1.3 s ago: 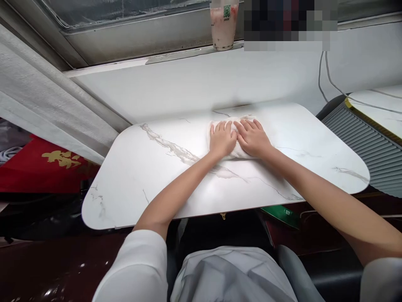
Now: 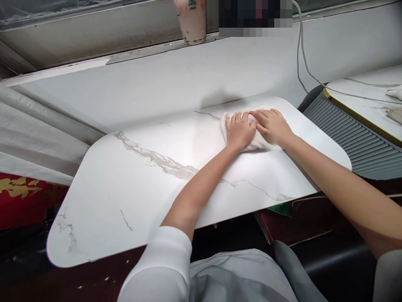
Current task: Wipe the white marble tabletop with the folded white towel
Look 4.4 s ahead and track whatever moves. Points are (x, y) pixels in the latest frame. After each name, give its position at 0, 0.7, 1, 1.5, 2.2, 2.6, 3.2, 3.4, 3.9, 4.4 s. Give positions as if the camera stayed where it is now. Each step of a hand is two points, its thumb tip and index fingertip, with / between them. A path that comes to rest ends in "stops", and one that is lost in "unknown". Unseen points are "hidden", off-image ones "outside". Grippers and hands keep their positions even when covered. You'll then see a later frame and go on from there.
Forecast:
folded white towel: (249, 131) (249, 111) (253, 113) (273, 143) (299, 165) (281, 119) (272, 106) (278, 112) (294, 144) (277, 179)
left hand: (249, 121)/(248, 114) (247, 100)/(246, 98) (250, 105)/(249, 100) (274, 134)/(268, 123) (299, 155)/(292, 139) (279, 113)/(279, 106) (272, 100)/(271, 94) (275, 106)/(276, 100) (291, 137)/(291, 127) (278, 173)/(276, 154)
right hand: (255, 123)/(248, 114) (251, 102)/(247, 96) (256, 106)/(250, 100) (280, 135)/(273, 124) (303, 157)/(295, 140) (284, 112)/(278, 105) (277, 97)/(273, 94) (280, 108)/(277, 100) (300, 141)/(294, 128) (283, 180)/(277, 155)

